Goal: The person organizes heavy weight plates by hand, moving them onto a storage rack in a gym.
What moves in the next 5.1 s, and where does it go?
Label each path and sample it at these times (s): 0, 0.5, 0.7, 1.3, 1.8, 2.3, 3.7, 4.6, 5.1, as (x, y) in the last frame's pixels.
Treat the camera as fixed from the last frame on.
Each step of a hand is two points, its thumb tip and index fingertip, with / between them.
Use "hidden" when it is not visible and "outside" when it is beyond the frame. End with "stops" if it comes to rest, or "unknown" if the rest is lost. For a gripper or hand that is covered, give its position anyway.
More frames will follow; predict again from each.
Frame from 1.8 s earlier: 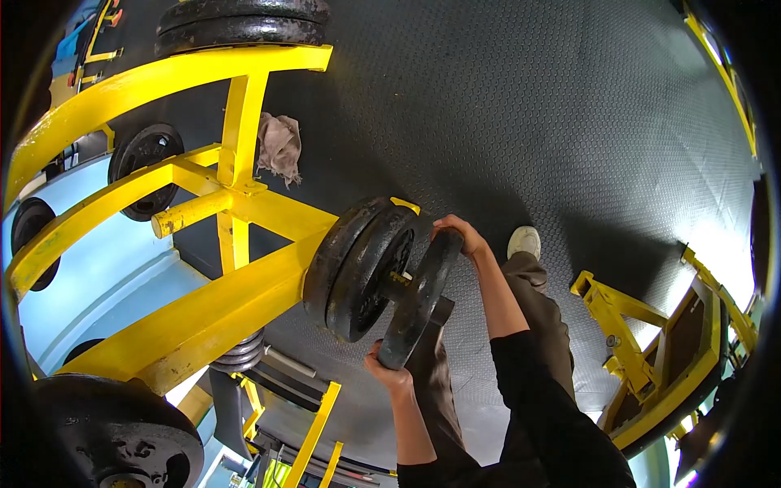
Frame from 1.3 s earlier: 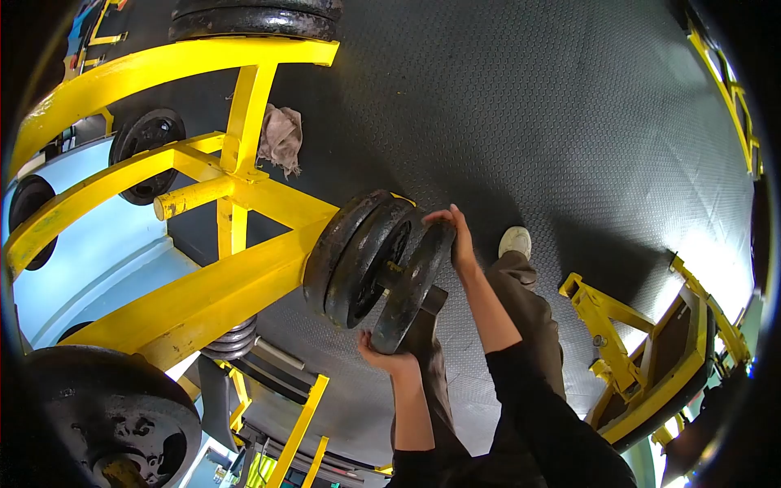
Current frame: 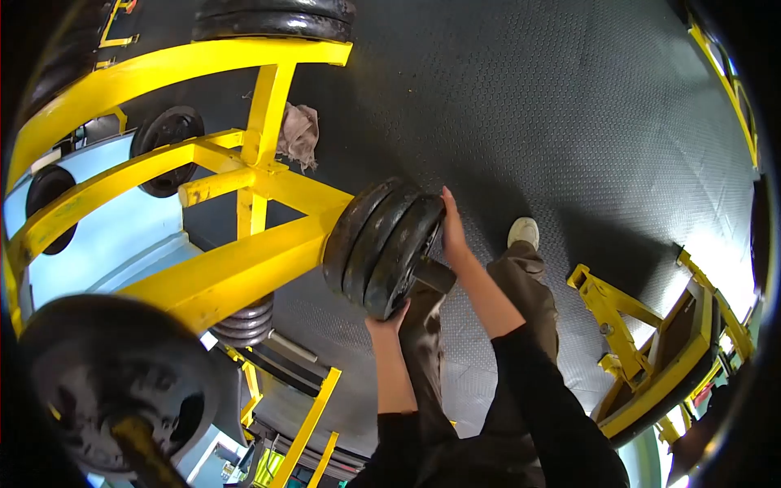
black weight plate: (120, 388) (120, 388) (120, 388) (121, 404) (122, 420) (135, 425) (473, 474) (454, 292) (445, 281)
left hand: (365, 299)/(382, 286) (221, 486)/(208, 465) outside/(162, 472) (170, 441)/(168, 419) (174, 452)/(156, 430) (152, 438)/(142, 425) (379, 479)/(381, 469) (385, 317)/(398, 305) (385, 319)/(393, 305)

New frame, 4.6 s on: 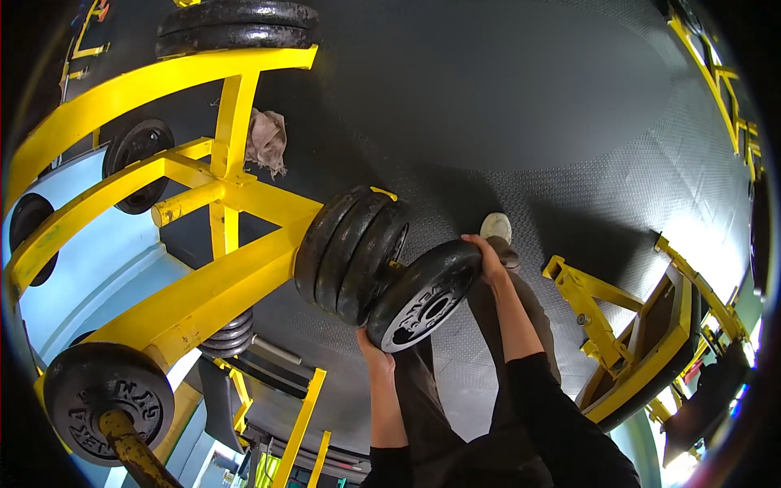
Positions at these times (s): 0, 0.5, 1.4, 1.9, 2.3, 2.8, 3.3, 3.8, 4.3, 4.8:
black weight plate: (425, 296) (414, 285) (410, 280) (405, 279) (403, 278) (395, 275) (393, 291) stops
left hand: (358, 324)/(370, 312) (359, 326)/(365, 312) (365, 337)/(378, 322) (362, 336)/(372, 321) (352, 332)/(362, 308) (341, 330)/(355, 301) (212, 471)/(201, 453) (121, 471)/(121, 448) (123, 473)/(123, 441) outside/(125, 456)
right hand: (471, 235)/(460, 240) (450, 220)/(440, 222) (427, 207)/(420, 225) (422, 202)/(413, 225) (438, 210)/(426, 201) (431, 208)/(422, 195) (128, 454)/(119, 381) unknown

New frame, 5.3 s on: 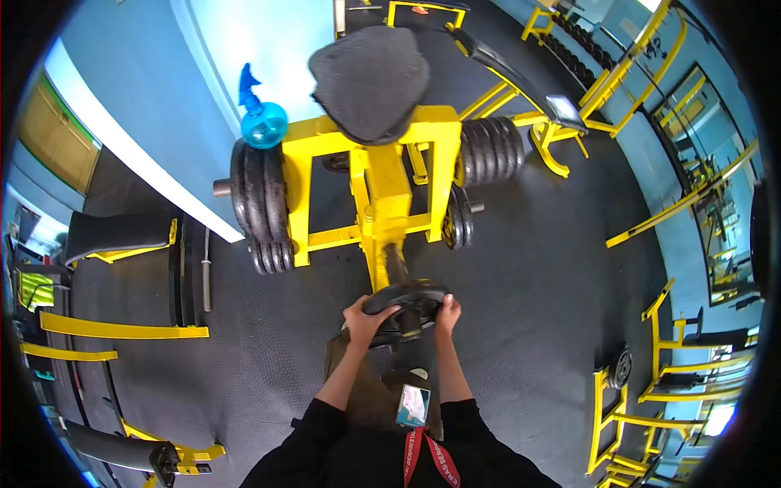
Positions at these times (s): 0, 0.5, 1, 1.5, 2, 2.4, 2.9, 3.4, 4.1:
small black weight plate: (405, 310) (447, 370) (549, 299) (586, 211) (541, 132) (489, 94) (423, 66) (357, 68) (348, 84)
left hand: (396, 307)/(378, 300) (455, 367)/(438, 367) (570, 270)/(554, 275) (601, 177)/(583, 186) (550, 106)/(544, 119) (501, 63)/(494, 73) (441, 34)/(433, 47) (358, 32)/(355, 48) (346, 42)/(343, 55)
right hand: (446, 293)/(442, 305) (494, 342)/(488, 351) (591, 282)/(582, 297) (610, 193)/(606, 209) (552, 101)/(551, 113) (495, 64)/(493, 72) (421, 35)/(420, 49) (343, 34)/(348, 46) (327, 63)/(335, 72)

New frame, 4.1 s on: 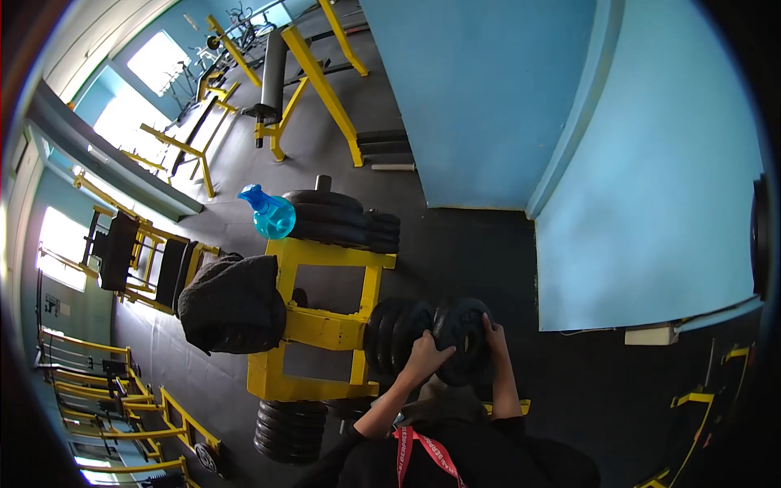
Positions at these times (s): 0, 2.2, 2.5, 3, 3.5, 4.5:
small black weight plate: (464, 342) (418, 343) (424, 333) stops
left hand: (456, 347)/(433, 335) (422, 352)/(420, 329) (429, 341)/(418, 318) (436, 310)/(424, 301) (412, 290)/(405, 292) (303, 176)/(288, 177)
right hand: (484, 314)/(479, 326) (492, 393)/(498, 389) (504, 418)/(511, 415) (579, 279)/(583, 292) (549, 247)/(557, 253) (313, 151)/(315, 153)

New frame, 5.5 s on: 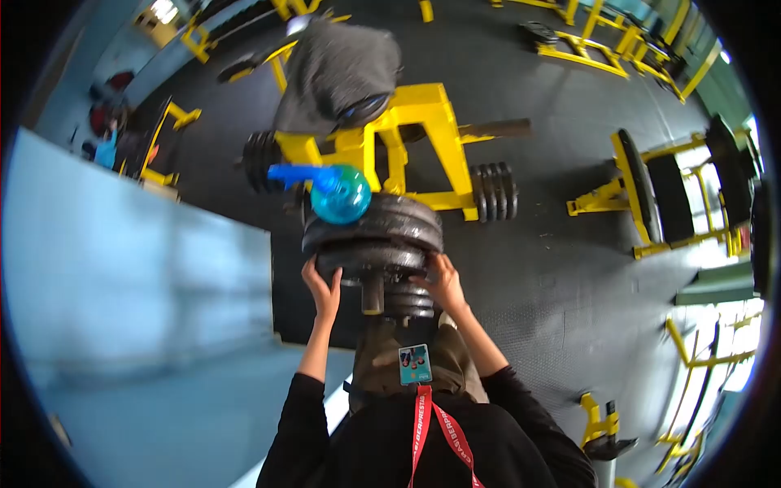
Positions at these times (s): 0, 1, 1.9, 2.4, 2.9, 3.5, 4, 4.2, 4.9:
black weight plate: (372, 262) (373, 259) (371, 256) (359, 267) (356, 272) (362, 270) (360, 270) (361, 269) (366, 265)
left hand: (339, 269)/(315, 257) (334, 272)/(320, 262) stops

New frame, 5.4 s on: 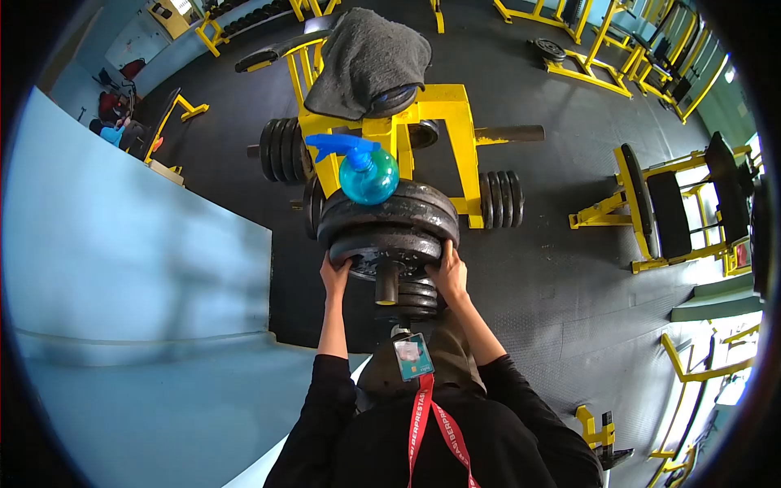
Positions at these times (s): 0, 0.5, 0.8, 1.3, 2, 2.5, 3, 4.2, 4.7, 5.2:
black weight plate: (386, 251) (385, 261) (386, 264) (388, 268) (388, 288) (369, 337) (372, 375) (402, 396) (419, 380) (527, 324)
left hand: (349, 258)/(331, 247) (351, 266)/(336, 253) (349, 277)/(341, 257) (330, 254)/(345, 263) (332, 268)/(338, 277) (315, 322)/(324, 330) (319, 384)/(333, 383) (361, 409)/(352, 398) (358, 371)/(361, 369) (484, 327)/(485, 317)
right hand: (428, 267)/(449, 240) (427, 277)/(452, 248) (429, 274)/(439, 249) (462, 257)/(435, 265) (457, 276)/(448, 274) (427, 313)/(419, 313) (413, 334)/(408, 339) (452, 368)/(445, 368) (478, 363)/(470, 359) (566, 311)/(560, 308)

